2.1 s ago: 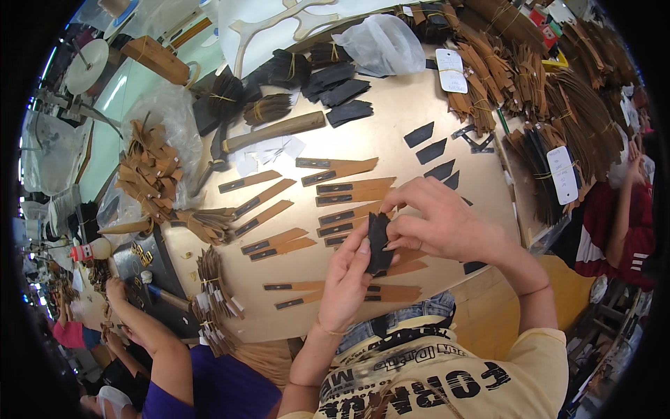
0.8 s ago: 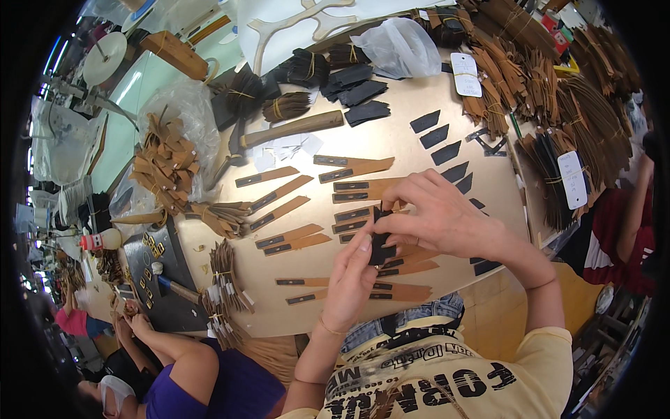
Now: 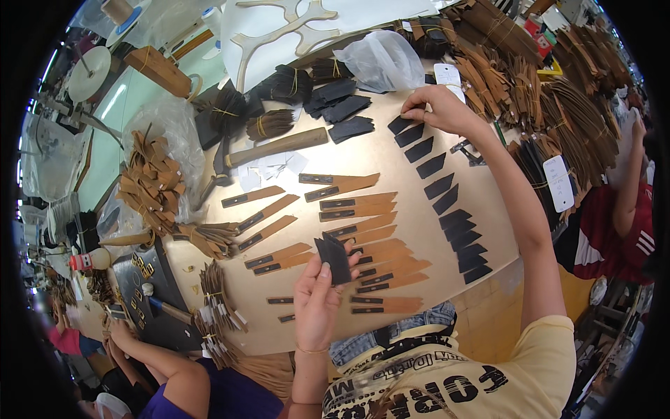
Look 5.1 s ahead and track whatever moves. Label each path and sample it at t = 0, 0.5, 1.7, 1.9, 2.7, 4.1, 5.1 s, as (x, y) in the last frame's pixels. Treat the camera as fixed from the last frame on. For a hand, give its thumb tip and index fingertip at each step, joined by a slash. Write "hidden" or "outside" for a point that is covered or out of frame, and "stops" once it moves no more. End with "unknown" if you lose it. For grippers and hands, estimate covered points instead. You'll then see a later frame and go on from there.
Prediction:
stack of black leather pieces: (334, 258) (347, 252) (343, 244) (331, 248) (364, 271) (446, 199) (385, 133)
black angled leather piece: hidden hidden (387, 162) (391, 110) stops
left hand: (327, 263)/(336, 241) (339, 258)/(350, 235) (339, 250)/(340, 228) (327, 253)/(327, 231) (361, 286)/(353, 246) (420, 315)/(424, 285) (398, 244)/(398, 210)
right hand: (406, 114)/(406, 111) (405, 117)/(406, 111) (402, 161)/(401, 153) (395, 105)/(395, 102) (440, 213)/(437, 190) (458, 210)/(451, 204) (402, 143)/(396, 133)

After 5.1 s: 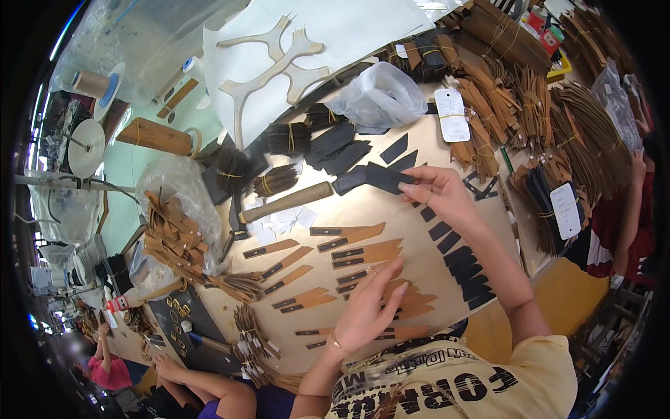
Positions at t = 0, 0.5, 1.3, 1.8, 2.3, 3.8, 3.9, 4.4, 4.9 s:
stack of black leather pieces: (387, 178) (382, 155) hidden hidden hidden hidden hidden hidden hidden
tan leather strip with black end: (395, 338) (395, 338) (395, 338) (399, 329) (397, 336) (422, 341) (421, 338) (469, 331) (476, 310)
left hand: (403, 288)/(403, 256) (405, 294)/(403, 264) (365, 323)/(362, 315) (384, 334)/(387, 328) (373, 337)/(382, 333) (401, 346)/(407, 346) (398, 346)/(403, 345) (443, 333)/(446, 327) (453, 313)/(454, 299)
right hand: (405, 189)/(399, 175) (398, 155)/(403, 148) (487, 237)/(489, 230) (414, 339)/(411, 329) (408, 341)/(409, 321) (446, 288)/(457, 261) (441, 281)/(452, 252) (484, 323)/(481, 301) (482, 308)/(491, 285)

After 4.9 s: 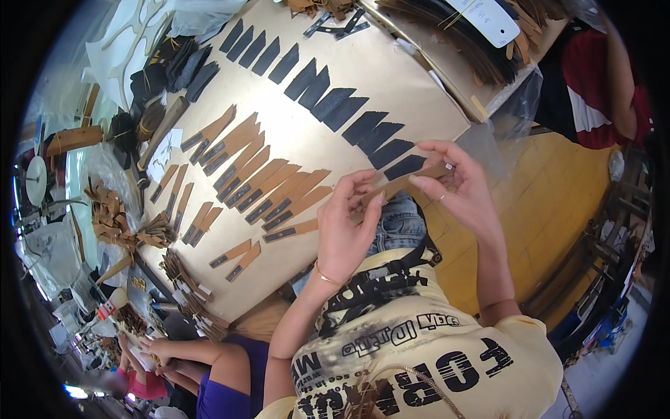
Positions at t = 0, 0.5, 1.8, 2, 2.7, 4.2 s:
left hand: (378, 196)/(372, 176) (377, 191)/(372, 188) (378, 208)/(388, 179) (378, 211)/(385, 176) (379, 211)/(385, 178) (392, 189)/(387, 184)
right hand: (418, 180)/(420, 144) (409, 172)/(412, 131) (414, 168)/(423, 125) (427, 164)/(436, 123) (426, 159)/(438, 130) (412, 176)/(417, 156)

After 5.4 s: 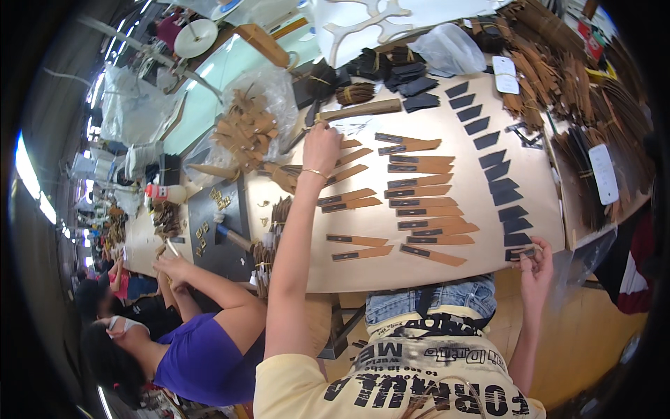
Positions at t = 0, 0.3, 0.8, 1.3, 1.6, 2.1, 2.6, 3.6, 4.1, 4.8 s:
tan leather strip with black end: (520, 251) (520, 252) (517, 253) (511, 258) (509, 258) (509, 257) (508, 257) (525, 278) (327, 269) (319, 268)
small white paper label: hidden (318, 138) (413, 191) (502, 251) (497, 255) (497, 252) (499, 257) (381, 281) (324, 286) (322, 286)
left hand: (338, 136)/(333, 137) (324, 135)/(320, 134) (294, 133)/(289, 131) (492, 267)/(502, 255) (490, 274)/(498, 260) (492, 275)/(499, 259) (486, 278)/(495, 264) (505, 288)/(510, 269) (330, 270)/(323, 262) (302, 258)/(300, 258)
right hand: (524, 257)/(532, 237) (524, 256)/(531, 237) (521, 257)/(531, 236) (519, 258)/(529, 237) (519, 258)/(530, 238) (519, 258)/(531, 238) (504, 278)/(511, 254) (515, 283)/(524, 274) (380, 265)/(375, 255) (310, 255)/(296, 225)

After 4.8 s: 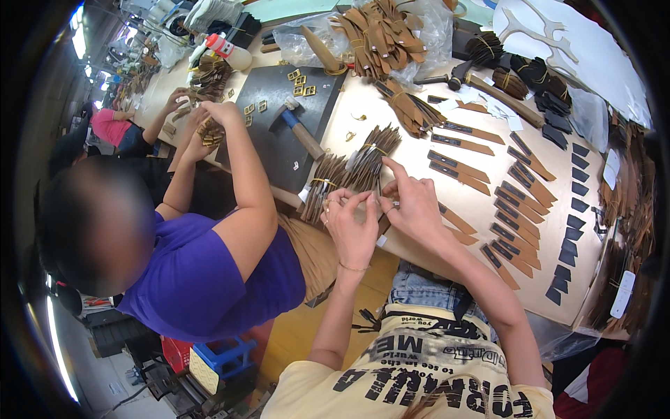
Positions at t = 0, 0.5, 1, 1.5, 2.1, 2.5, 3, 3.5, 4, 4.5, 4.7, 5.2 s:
tan leather strip with black end: (381, 218) (382, 222) (382, 225) (379, 229) stops
banded bundle of labeled brown strips: (371, 157) (371, 157) (371, 157) (371, 157) (373, 152) (376, 154) (369, 148) (369, 150) (372, 147) (370, 145) stops
left hand: (373, 198)/(368, 196) (377, 197)/(371, 192) (375, 190)/(372, 186) (374, 184)/(369, 182) (355, 156)/(334, 138) (355, 143)/(336, 132) (371, 158)/(347, 138) (373, 164)/(345, 134) (380, 165)/(353, 129) (371, 162)/(358, 138) (374, 158)/(358, 135) (378, 152)/(360, 139)
right hand: (383, 200)/(386, 161) (388, 203)/(382, 159) (391, 203)/(389, 156) (390, 201)/(382, 184) (385, 202)/(376, 178) (378, 203)/(374, 183) (385, 191)/(377, 170) (394, 197)/(389, 178) (381, 196)/(388, 176) (405, 174)/(401, 170) (401, 180)/(395, 165) (388, 191)/(382, 169)

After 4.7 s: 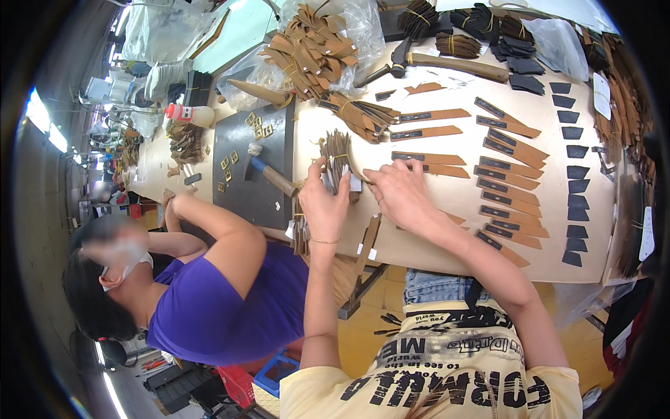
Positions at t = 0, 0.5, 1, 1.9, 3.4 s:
tan leather strip with black end: (368, 241) (368, 241) (368, 241) (362, 220) (426, 226)
tan leather strip with black end: (505, 249) (505, 249) (505, 249) (505, 249) (560, 267)
left hand: (345, 175)/(323, 159) (346, 169)/(326, 162) (342, 173)/(320, 157) (390, 232)/(369, 205) (547, 263)/(546, 254)
right hand: (377, 188)/(368, 175) (369, 203)/(357, 183) (384, 201)/(368, 173) (544, 254)/(549, 243) (566, 272)/(579, 252)

